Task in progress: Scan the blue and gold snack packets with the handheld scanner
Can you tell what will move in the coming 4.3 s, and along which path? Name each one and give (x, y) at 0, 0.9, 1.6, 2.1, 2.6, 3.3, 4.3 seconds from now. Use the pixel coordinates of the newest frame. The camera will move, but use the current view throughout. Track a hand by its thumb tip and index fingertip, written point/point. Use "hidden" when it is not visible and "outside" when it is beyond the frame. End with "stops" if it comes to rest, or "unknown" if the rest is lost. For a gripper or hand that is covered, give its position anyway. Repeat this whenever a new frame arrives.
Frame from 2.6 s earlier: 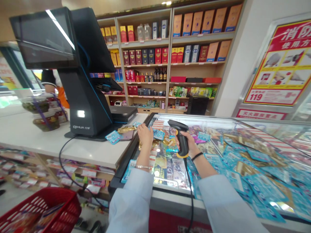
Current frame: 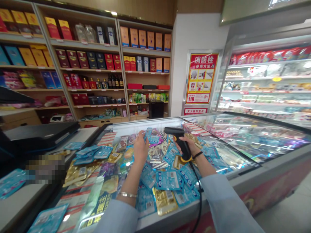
black and yellow handheld barcode scanner: (181, 142) (185, 137) (114, 145) (119, 148) (119, 143) (177, 125) (183, 134)
blue snack packet: (148, 134) (139, 128) (87, 144) (91, 150) hidden hidden hidden
left hand: (146, 139)/(145, 132) (138, 133)/(133, 125) (81, 147)/(82, 142) (85, 150)/(83, 151) (85, 144)/(86, 143) (149, 139)/(150, 135) (171, 159)/(165, 157)
right hand: (180, 138)/(177, 143) (184, 133)/(177, 133) (113, 138)/(109, 142) (117, 142)/(114, 146) (118, 135)/(115, 140) (177, 119)/(172, 122) (183, 129)/(179, 132)

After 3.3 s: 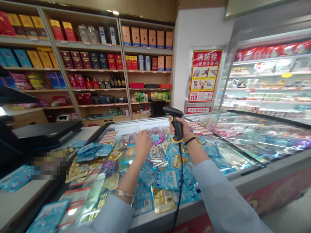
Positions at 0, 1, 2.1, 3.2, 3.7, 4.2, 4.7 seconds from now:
black and yellow handheld barcode scanner: (176, 124) (183, 133) (177, 140) (168, 134) (121, 137) (115, 148) (116, 148)
blue snack packet: hidden (169, 153) (141, 135) (115, 124) (72, 149) (93, 149) (96, 150)
left hand: (149, 137)/(150, 134) (170, 159)/(165, 156) (142, 140)/(141, 140) (122, 129)/(117, 124) (78, 148)/(76, 150) (95, 149)/(95, 147) (93, 148)/(92, 151)
right hand: (176, 118)/(171, 120) (183, 128)/(179, 131) (174, 136)/(172, 141) (165, 129)/(159, 131) (121, 129)/(114, 133) (113, 142)/(109, 147) (114, 141)/(110, 146)

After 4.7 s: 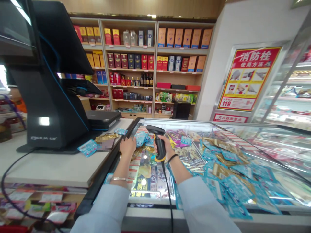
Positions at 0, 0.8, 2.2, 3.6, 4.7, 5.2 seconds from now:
black and yellow handheld barcode scanner: (159, 142) (195, 117) (236, 148) (235, 151) (202, 125) (162, 138)
blue snack packet: hidden hidden (202, 146) (192, 134) (130, 131) (130, 138)
left hand: (134, 137)/(132, 139) (158, 128)/(157, 124) (203, 151)/(198, 143) (192, 140)/(191, 134) (126, 133)/(126, 130) (124, 139)/(124, 139)
right hand: (158, 135)/(153, 138) (195, 109)/(188, 111) (236, 142)/(226, 142) (234, 146)/(225, 147) (204, 119)/(193, 121) (163, 132)/(157, 135)

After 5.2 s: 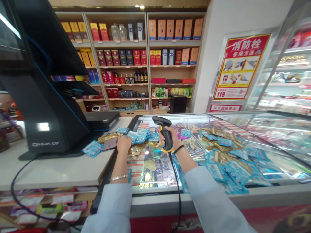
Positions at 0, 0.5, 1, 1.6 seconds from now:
left hand: (127, 137)/(127, 138) (130, 137)/(127, 138) (132, 136)/(130, 136) (139, 134)/(138, 132)

